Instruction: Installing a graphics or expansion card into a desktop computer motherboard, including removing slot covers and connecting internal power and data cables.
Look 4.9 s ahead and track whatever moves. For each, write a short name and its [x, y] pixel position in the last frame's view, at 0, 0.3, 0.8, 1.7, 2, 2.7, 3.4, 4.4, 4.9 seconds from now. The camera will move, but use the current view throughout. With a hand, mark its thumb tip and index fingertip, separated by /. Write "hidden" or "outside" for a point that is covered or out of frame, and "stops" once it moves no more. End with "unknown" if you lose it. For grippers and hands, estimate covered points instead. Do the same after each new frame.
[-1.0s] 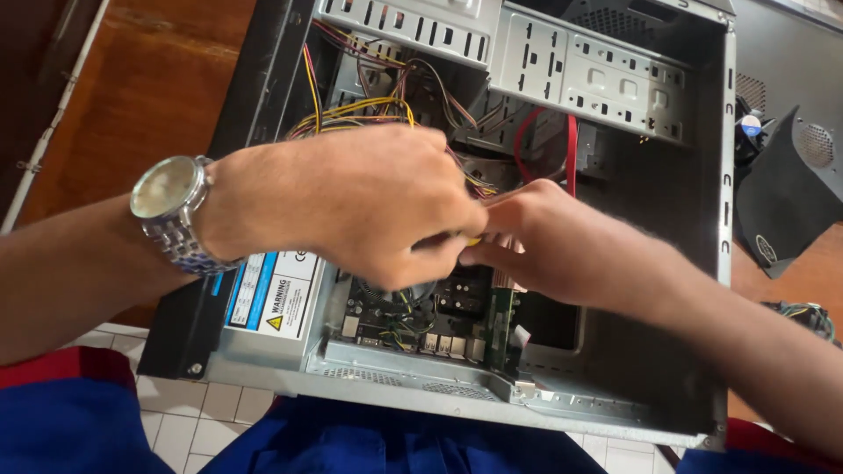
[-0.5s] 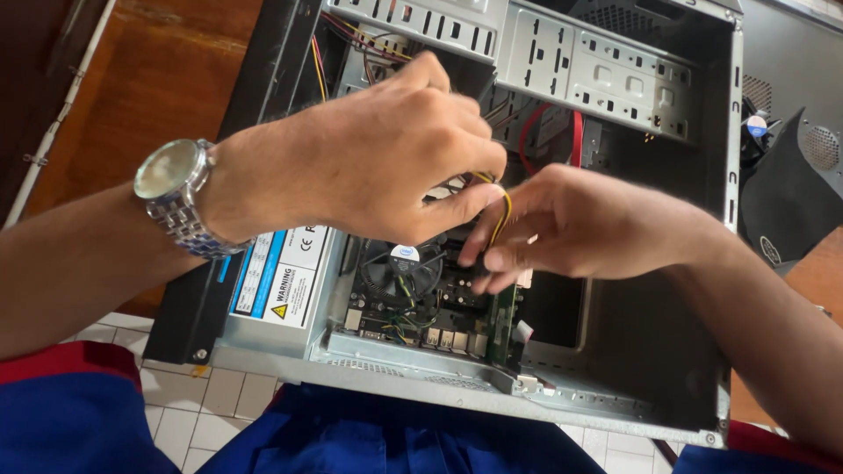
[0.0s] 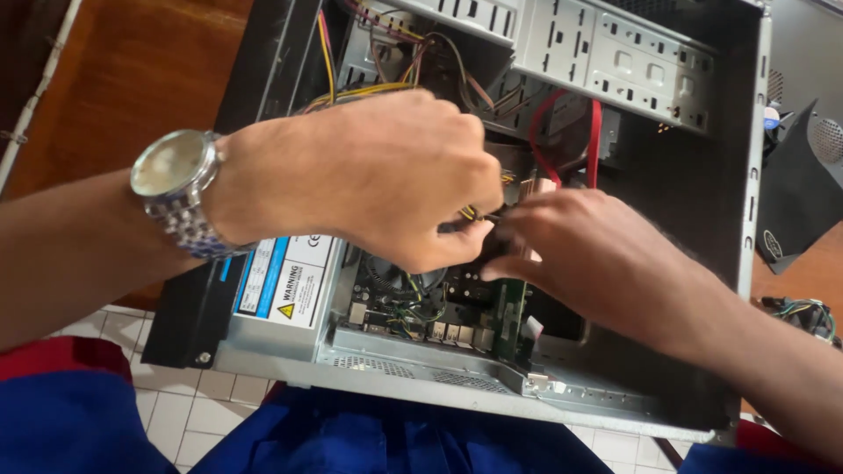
yellow and black power cable: [470, 215] [500, 201] [484, 229] [491, 231] [490, 237] [488, 230] [489, 234] [519, 201] [478, 214]
left hand: [485, 230]/[428, 219] [457, 233]/[445, 205] [422, 226]/[432, 225] [409, 277]/[446, 226] [409, 281]/[459, 222] [410, 281]/[450, 221] [409, 283]/[468, 218] [496, 222]/[449, 224] [446, 217]/[395, 227]
right hand: [485, 274]/[490, 259] [485, 267]/[477, 286] [478, 259]/[488, 282] [476, 266]/[498, 291] [473, 268]/[510, 297] [480, 265]/[499, 292] [467, 273]/[488, 293] [494, 310]/[498, 332] [507, 271]/[519, 229]

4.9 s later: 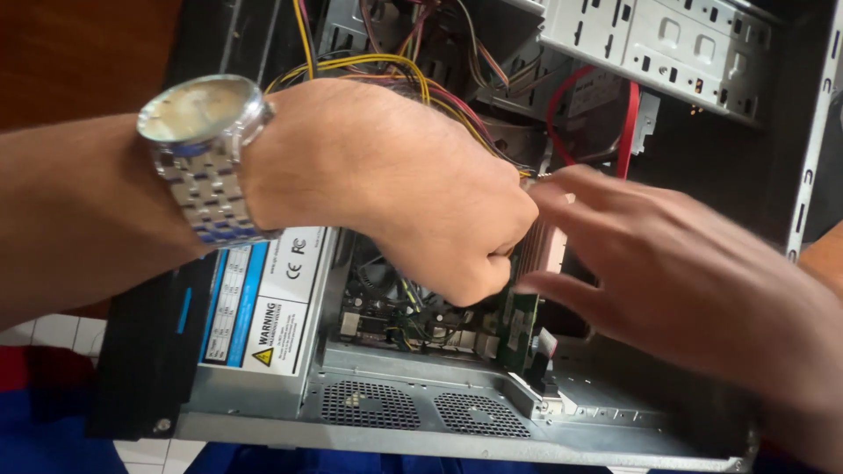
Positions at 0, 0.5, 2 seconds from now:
yellow and black power cable: [507, 248] [499, 252] [441, 264]
left hand: [466, 249]/[403, 261] [502, 259]/[447, 229] [400, 258]/[422, 223]
right hand: [527, 292]/[542, 241] [479, 302]/[468, 288] [469, 295]/[479, 300]

